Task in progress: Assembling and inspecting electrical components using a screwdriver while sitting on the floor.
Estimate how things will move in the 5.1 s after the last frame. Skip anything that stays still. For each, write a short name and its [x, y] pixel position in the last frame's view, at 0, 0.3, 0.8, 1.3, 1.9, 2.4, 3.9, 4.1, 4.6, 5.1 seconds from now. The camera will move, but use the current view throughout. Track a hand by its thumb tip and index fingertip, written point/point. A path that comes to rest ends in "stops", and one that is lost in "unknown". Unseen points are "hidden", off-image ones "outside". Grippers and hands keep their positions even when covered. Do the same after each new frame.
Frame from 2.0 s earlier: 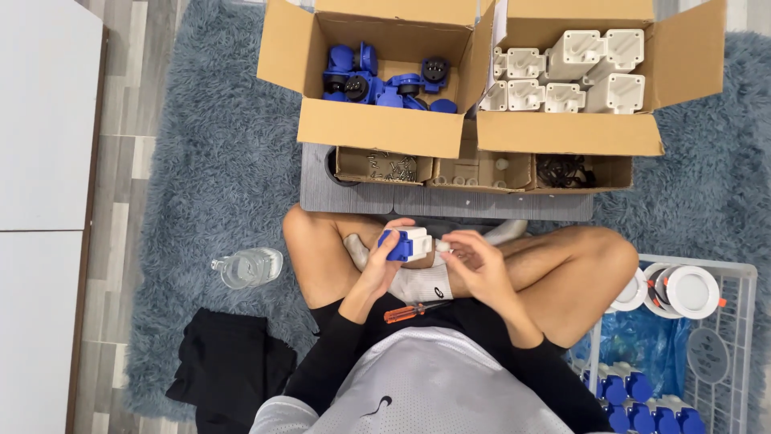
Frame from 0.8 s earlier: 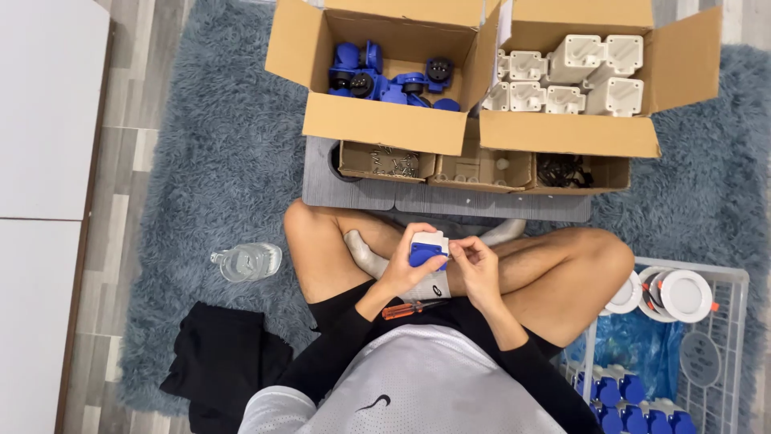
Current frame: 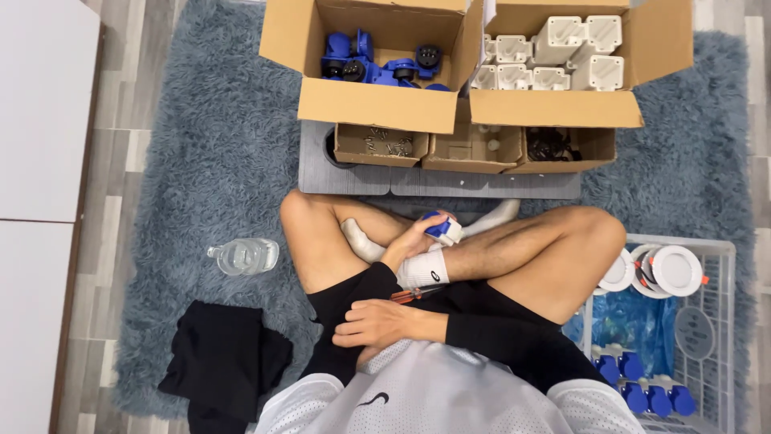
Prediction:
blue and white industrial socket: [442, 229] [440, 229] [441, 228] [442, 229] [442, 230] [442, 230] [404, 202] [410, 192] [417, 184] [410, 181]
orange-handled screwdriver: [412, 294] [412, 294] [412, 294] [412, 294] [412, 294] [412, 294] [387, 282] [395, 277] [483, 235] [479, 156]
small white gland nut: hidden hidden hidden hidden hidden hidden [429, 197] [433, 189] [434, 174] hidden
left hand: [442, 218]/[453, 219] [444, 215]/[452, 216] [441, 210]/[452, 215] [442, 208]/[452, 219] [444, 211]/[453, 221] [445, 212]/[454, 221] [408, 194]/[409, 183] [428, 209]/[414, 176] [430, 199]/[416, 165] [429, 195]/[401, 164]
right hand: [356, 364]/[334, 337] [349, 362]/[332, 348] [350, 323]/[349, 308] [346, 341]/[353, 330] [362, 303]/[369, 301] [352, 344]/[351, 341] [389, 287]/[383, 276] [394, 285]/[392, 274] [480, 244]/[497, 219] [505, 164]/[539, 161]

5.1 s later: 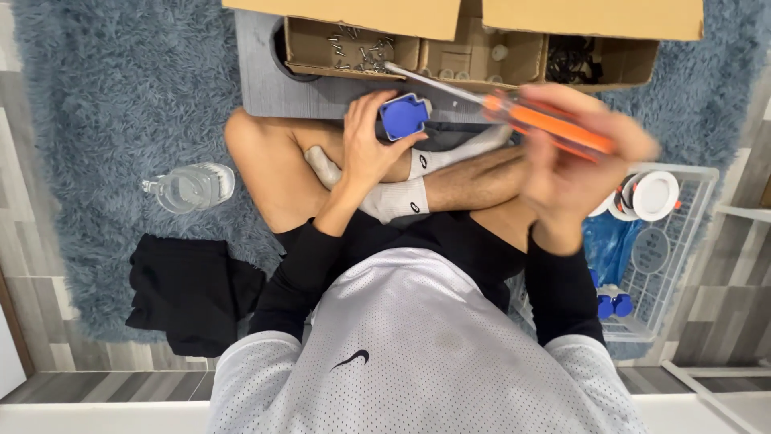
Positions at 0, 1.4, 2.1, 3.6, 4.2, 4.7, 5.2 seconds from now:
blue and white industrial socket: [404, 117] [414, 126] [414, 126] [425, 107] [427, 122] stops
orange-handled screwdriver: [506, 111] [502, 110] [512, 113] [487, 35] [470, 57] [460, 68] [455, 68]
small metal screw: hidden [378, 89] [381, 108] hidden hidden hidden hidden
left hand: [427, 136]/[393, 93] [382, 101]/[372, 76] [377, 111]/[380, 104] [427, 131]/[419, 97] [428, 141]/[421, 108] stops
right hand: [540, 122]/[594, 128] [549, 115]/[586, 101] [555, 117]/[596, 100] [486, 49]/outside [431, 46]/outside [452, 81]/outside [433, 53]/[437, 8]

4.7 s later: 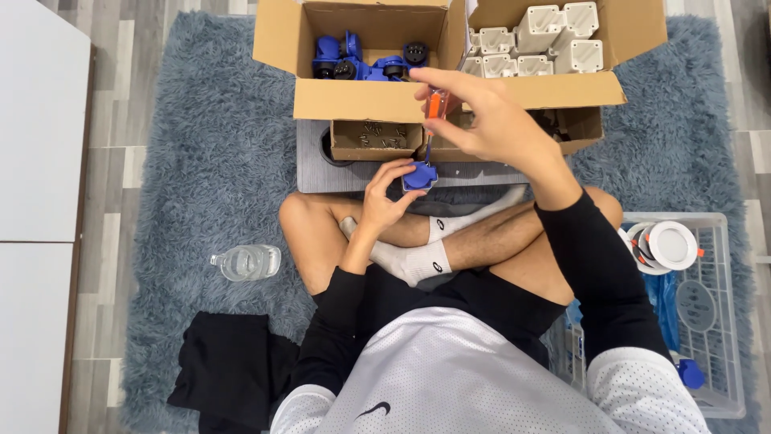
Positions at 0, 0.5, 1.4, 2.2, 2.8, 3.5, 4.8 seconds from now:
right hand: [430, 128]/[414, 72] [414, 111]/[412, 81] [446, 126]/[407, 64] [461, 130]/[423, 75] [416, 114]/[417, 77] [421, 117]/[416, 70] [450, 133]/[413, 92]

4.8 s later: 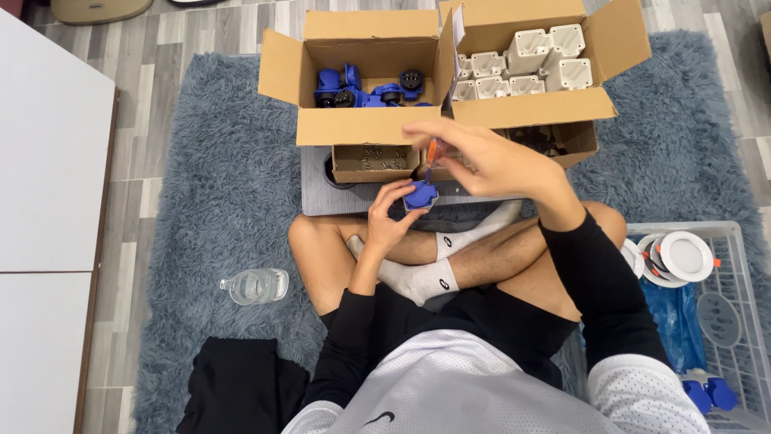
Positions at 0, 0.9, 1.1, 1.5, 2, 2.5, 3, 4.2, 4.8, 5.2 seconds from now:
orange-handled screwdriver: [431, 157] [432, 157] [433, 152] [437, 157] [433, 161] [437, 156] [445, 140] [475, 161] [497, 226] [494, 229]
small metal screw: hidden hidden hidden hidden hidden hidden hidden [385, 160] [415, 236] [411, 244]
left hand: [426, 209]/[415, 186] [426, 211]/[414, 188] [425, 212]/[414, 189] [425, 211]/[412, 188] [426, 212]/[413, 190] [420, 217]/[408, 194] [414, 218]/[407, 190] [387, 186]/[370, 164] [412, 240]/[414, 232] [406, 247]/[408, 240]
right hand: [442, 161]/[405, 126] [442, 163]/[410, 121] [421, 160]/[412, 118] [441, 163]/[407, 129] [411, 159]/[404, 127] [422, 161]/[430, 124] [455, 146]/[481, 120] [499, 163]/[529, 147] [523, 223]/[546, 209] [520, 225]/[542, 206]

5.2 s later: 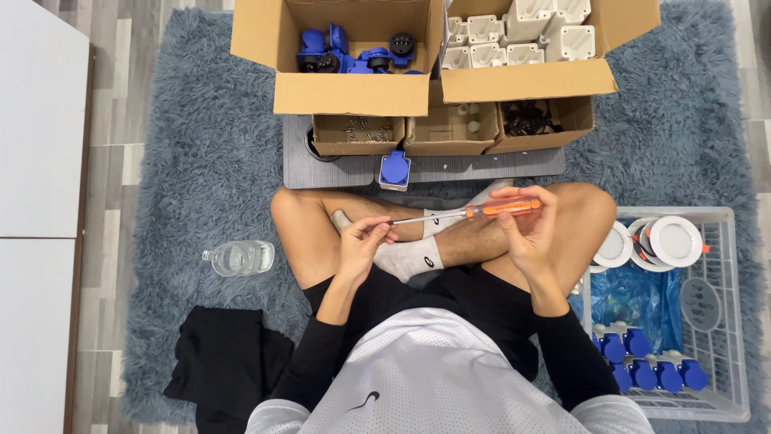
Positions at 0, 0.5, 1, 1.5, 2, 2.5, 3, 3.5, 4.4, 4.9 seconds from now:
orange-handled screwdriver: [473, 212] [468, 182] [443, 120] [416, 128] [400, 123] [398, 124] [410, 126] [408, 128] [402, 123] [402, 126]
small metal screw: [389, 223] [405, 219] [390, 161] [388, 171] hidden hidden hidden hidden hidden hidden
left hand: [387, 225]/[389, 217] [407, 234]/[399, 206] [401, 195]/[382, 163] [404, 194]/[388, 174] [407, 193]/[390, 171] [408, 194]/[392, 172] [410, 194]/[395, 174] stops
right hand: [501, 209]/[524, 190] [485, 173]/[518, 129] [452, 112]/[475, 71] [419, 127]/[422, 81] [398, 133]/[388, 85] [397, 135]/[378, 84] [387, 128]/[388, 81] [415, 137]/[382, 77] [401, 133]/[380, 79] [394, 131]/[373, 81]

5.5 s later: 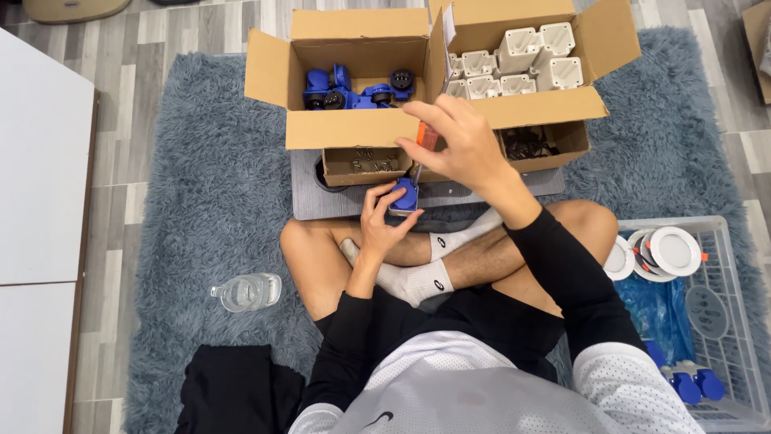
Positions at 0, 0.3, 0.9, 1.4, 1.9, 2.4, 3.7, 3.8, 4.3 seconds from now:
blue and white industrial socket: [405, 197] [404, 197] [404, 198] [400, 198] [391, 200] [389, 196] [404, 189] stops
orange-handled screwdriver: [425, 143] [427, 145] [427, 150] [424, 153] [428, 165] [420, 157] [465, 175] [466, 183] [470, 206]
small metal screw: hidden hidden hidden hidden hidden hidden [369, 173] [371, 183] [382, 213]
left hand: [420, 210]/[405, 190] [420, 210]/[405, 190] [420, 212]/[404, 193] [415, 214]/[400, 194] [410, 218]/[394, 197] [410, 216]/[398, 197] [365, 193]/[352, 168] [365, 198]/[360, 174] [377, 219]/[377, 209]
right hand: [400, 142]/[401, 105] [421, 149]/[399, 111] [402, 154]/[397, 117] [423, 167]/[398, 128] [423, 168]/[432, 125] [410, 165]/[425, 151] [487, 176]/[518, 159] [489, 183]/[520, 165] [492, 205]/[520, 187]

